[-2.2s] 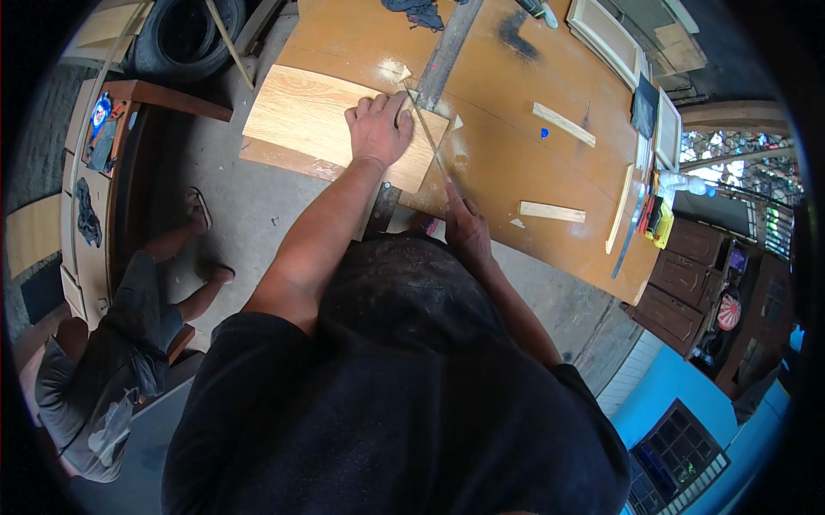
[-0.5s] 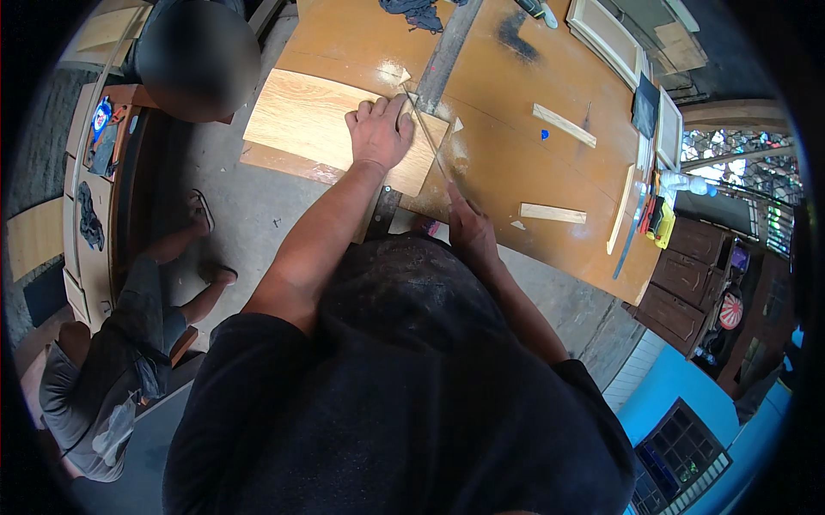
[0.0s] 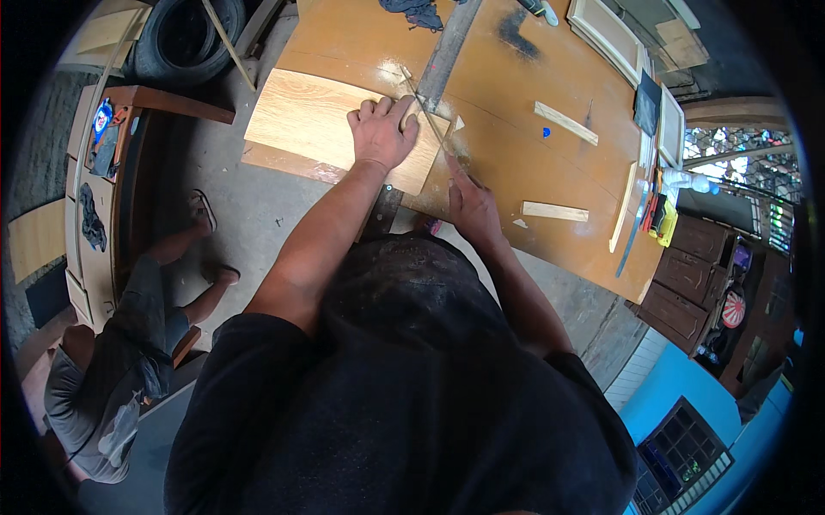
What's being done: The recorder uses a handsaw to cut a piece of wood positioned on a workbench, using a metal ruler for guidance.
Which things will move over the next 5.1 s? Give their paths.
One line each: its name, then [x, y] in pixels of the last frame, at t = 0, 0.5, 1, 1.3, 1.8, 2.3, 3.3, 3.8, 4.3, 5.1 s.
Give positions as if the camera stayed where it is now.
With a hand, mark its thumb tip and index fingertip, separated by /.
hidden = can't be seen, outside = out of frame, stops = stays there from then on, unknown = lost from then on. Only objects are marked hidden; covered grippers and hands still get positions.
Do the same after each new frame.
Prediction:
handsaw: [433, 126] [434, 137] [436, 147] [434, 142] [434, 145] [430, 134] [433, 137] [436, 143] [433, 140] [438, 146]
right hand: [452, 185]/[448, 156] [451, 201]/[450, 172] [453, 208]/[451, 180] [452, 204]/[449, 177] [453, 207]/[450, 175] [450, 199]/[446, 173] [454, 195]/[449, 167] [458, 201]/[454, 173] [457, 199]/[451, 172] [460, 206]/[456, 176]

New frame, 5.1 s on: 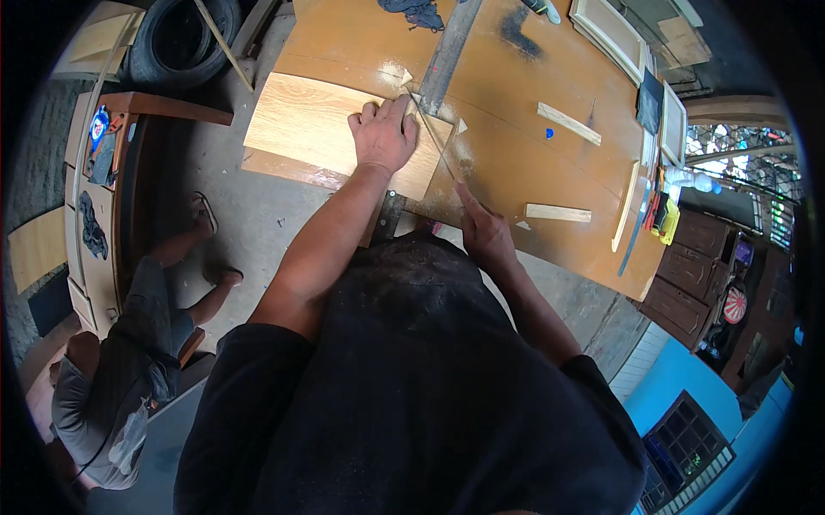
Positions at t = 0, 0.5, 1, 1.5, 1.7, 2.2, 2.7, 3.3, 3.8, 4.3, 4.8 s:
handsaw: [441, 149] [440, 150] [433, 134] [434, 127] [440, 135] [443, 152] [433, 126] [429, 117] [426, 111] [434, 127] [439, 149]
right hand: [464, 210]/[459, 180] [463, 207]/[458, 177] [453, 199]/[447, 167] [453, 188]/[448, 157] [460, 196]/[457, 165] [464, 212]/[459, 183] [451, 182]/[448, 149] [451, 180]/[445, 151] [449, 171]/[443, 141] [457, 185]/[453, 156] [463, 211]/[457, 180]

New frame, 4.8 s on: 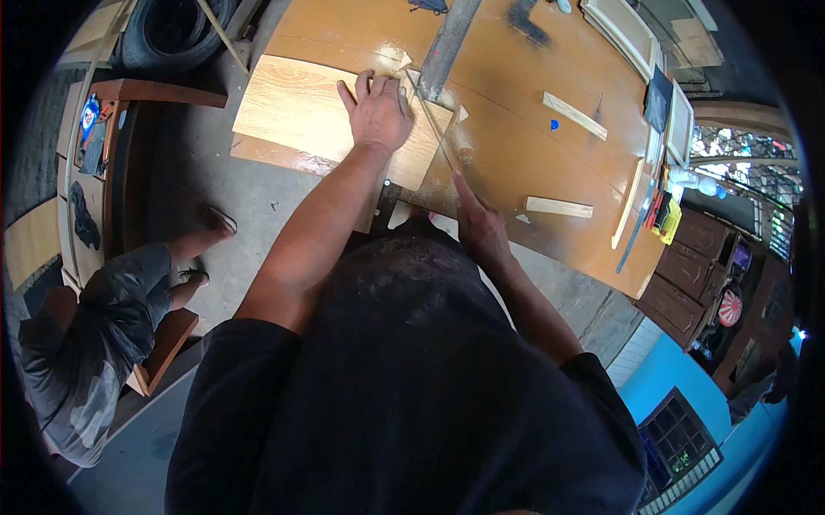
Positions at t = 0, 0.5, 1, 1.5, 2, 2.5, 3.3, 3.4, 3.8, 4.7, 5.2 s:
handsaw: [438, 136] [428, 104] [427, 96] [427, 93] [436, 112] [445, 135] [433, 104] [426, 86] [441, 120] [429, 92] [430, 97]
right hand: [461, 202]/[457, 169] [448, 166]/[442, 133] [444, 157]/[440, 125] [446, 153]/[441, 121] [457, 168]/[453, 141] [468, 201]/[464, 169] [455, 162]/[449, 131] [447, 144]/[441, 112] [463, 180]/[459, 147] [446, 148]/[442, 119] [451, 157]/[446, 127]

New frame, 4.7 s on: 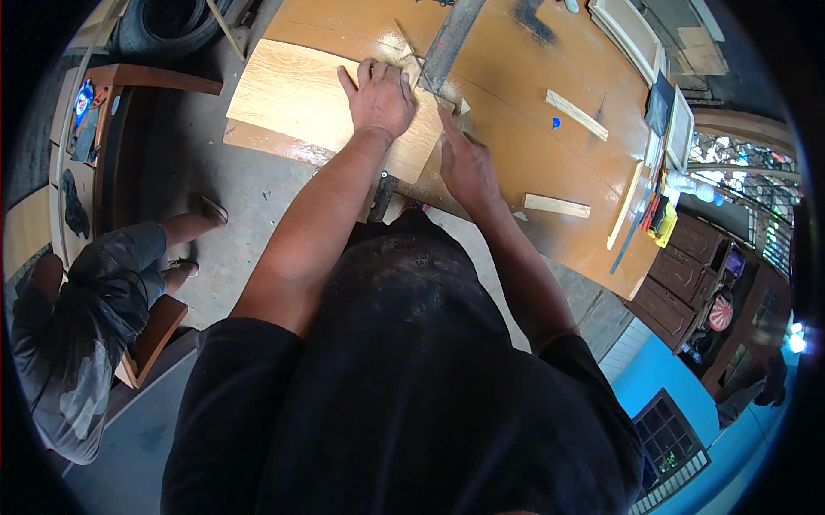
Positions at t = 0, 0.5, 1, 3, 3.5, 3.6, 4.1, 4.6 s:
handsaw: [429, 84] [430, 88] [433, 97] [429, 86] [426, 81] [443, 110] [492, 125] [445, 110]
left hand: [404, 78]/[396, 75] [405, 77]/[397, 73] [405, 77]/[397, 74] [405, 74]/[394, 72] [403, 73]/[393, 69] [404, 74]/[394, 69] [417, 84]/[413, 65] [400, 71]/[392, 66]
right hand: [444, 141]/[441, 111] [449, 151]/[445, 120] [453, 160]/[449, 130] [454, 148]/[447, 117] [448, 139]/[444, 107] [462, 172]/[460, 140] [490, 196]/[500, 163] [466, 175]/[463, 145]

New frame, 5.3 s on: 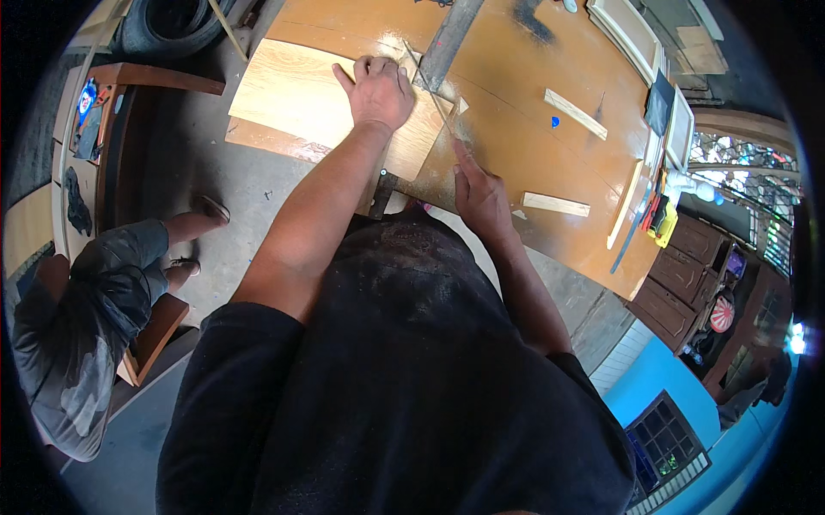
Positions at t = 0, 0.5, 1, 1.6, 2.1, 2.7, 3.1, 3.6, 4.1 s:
handsaw: [438, 108] [438, 112] [433, 99] [441, 118] [424, 75] [422, 71] [428, 92] [438, 93] [442, 113]
right hand: [457, 168]/[455, 138] [460, 171]/[457, 139] [458, 162]/[453, 132] [462, 175]/[459, 143] [439, 125]/[436, 93] [437, 126]/[434, 97] [447, 157]/[444, 123] [455, 143]/[454, 111] [461, 174]/[461, 140]

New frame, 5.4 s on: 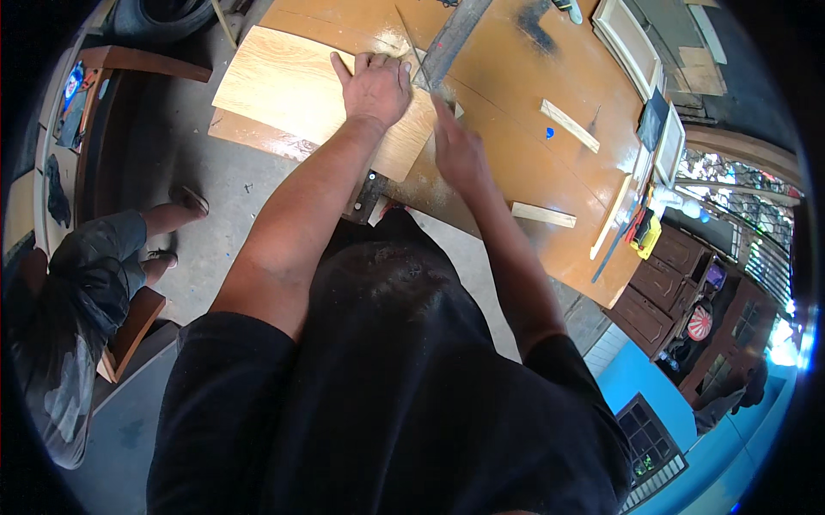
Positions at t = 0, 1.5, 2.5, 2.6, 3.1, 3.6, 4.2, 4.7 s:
handsaw: [424, 75] [412, 60] [434, 81] [419, 71] [427, 118] [421, 89] [420, 81] [418, 76]
right hand: [439, 129]/[439, 97] [427, 107]/[427, 76] [438, 129]/[446, 101] [430, 121]/[432, 92] [436, 175]/[439, 140] [437, 150]/[436, 118] [435, 141]/[437, 109] [432, 133]/[431, 101]

